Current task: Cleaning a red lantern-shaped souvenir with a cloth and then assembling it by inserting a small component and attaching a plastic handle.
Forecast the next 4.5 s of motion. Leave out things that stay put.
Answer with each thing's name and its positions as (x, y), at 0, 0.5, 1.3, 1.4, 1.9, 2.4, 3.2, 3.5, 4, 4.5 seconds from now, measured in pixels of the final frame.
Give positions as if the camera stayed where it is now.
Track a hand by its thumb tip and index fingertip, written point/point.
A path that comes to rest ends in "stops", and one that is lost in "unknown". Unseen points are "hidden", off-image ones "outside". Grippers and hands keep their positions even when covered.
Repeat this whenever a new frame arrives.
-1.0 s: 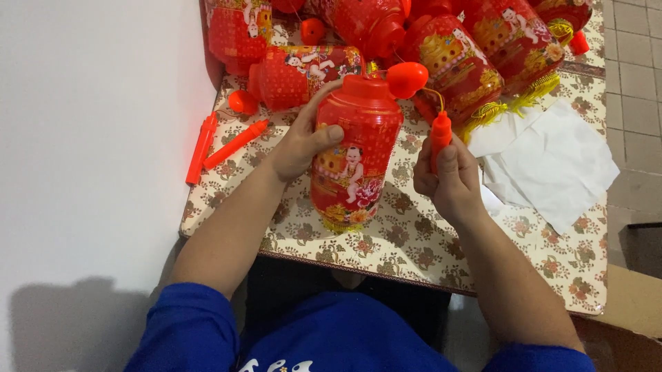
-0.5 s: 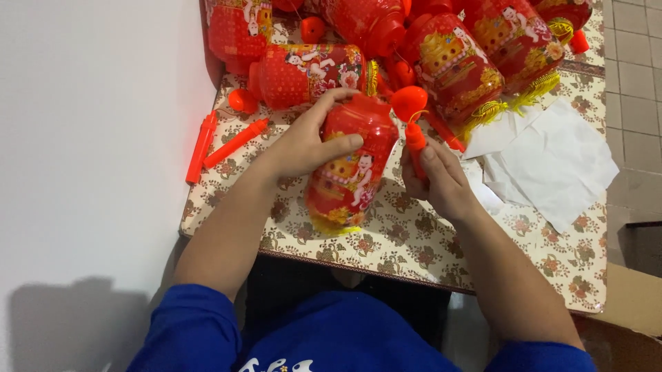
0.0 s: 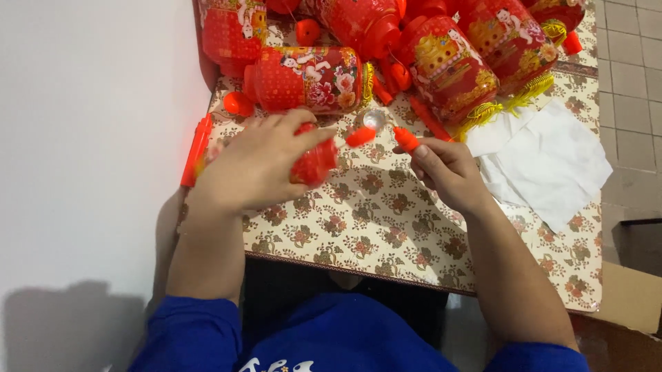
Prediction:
red lantern with yellow tassel: (271, 160) (266, 161) (255, 161) stops
red plastic lantern handle: (416, 148) (411, 160) (416, 167) (417, 169) (420, 159) (417, 161) (408, 164) (409, 169) (413, 166) (425, 151)
left hand: (303, 193)/(330, 134) (382, 151)/(382, 138) (383, 157)/(397, 137) (385, 157)/(388, 152) (378, 146)/(376, 143) (379, 152)/(377, 150) (388, 164)/(386, 153) (387, 166)/(390, 157) (393, 166)/(398, 152) (364, 164)/(351, 106)
right hand: (420, 147)/(399, 153) (413, 160)/(395, 152) (405, 176)/(402, 161) (406, 174)/(403, 161) (413, 168)/(409, 151) (408, 171)/(406, 158) (399, 168)/(394, 156) (408, 176)/(393, 175) (402, 177)/(397, 160) (418, 156)/(415, 158)

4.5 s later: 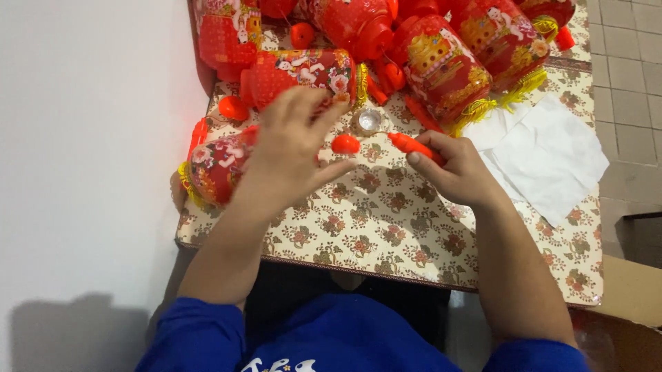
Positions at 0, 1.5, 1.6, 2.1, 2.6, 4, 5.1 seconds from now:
red lantern with yellow tassel: (238, 163) (375, 182) (370, 184) (373, 179) (376, 162) (368, 162) (368, 163)
red plastic lantern handle: (417, 149) (429, 136) (426, 136) (420, 148) (431, 152) (434, 158) (429, 160)
left hand: (356, 163)/(341, 107) (379, 152)/(345, 143) (368, 148)/(339, 132) (365, 149)/(356, 121) (362, 172)/(357, 102) (366, 177)/(352, 103) (365, 169)/(355, 105)
right hand: (410, 154)/(407, 156) (442, 129)/(413, 136) (438, 132)/(411, 130) (430, 139)/(402, 144) (436, 161)/(420, 147) (455, 148)/(440, 121) (443, 150)/(427, 129)

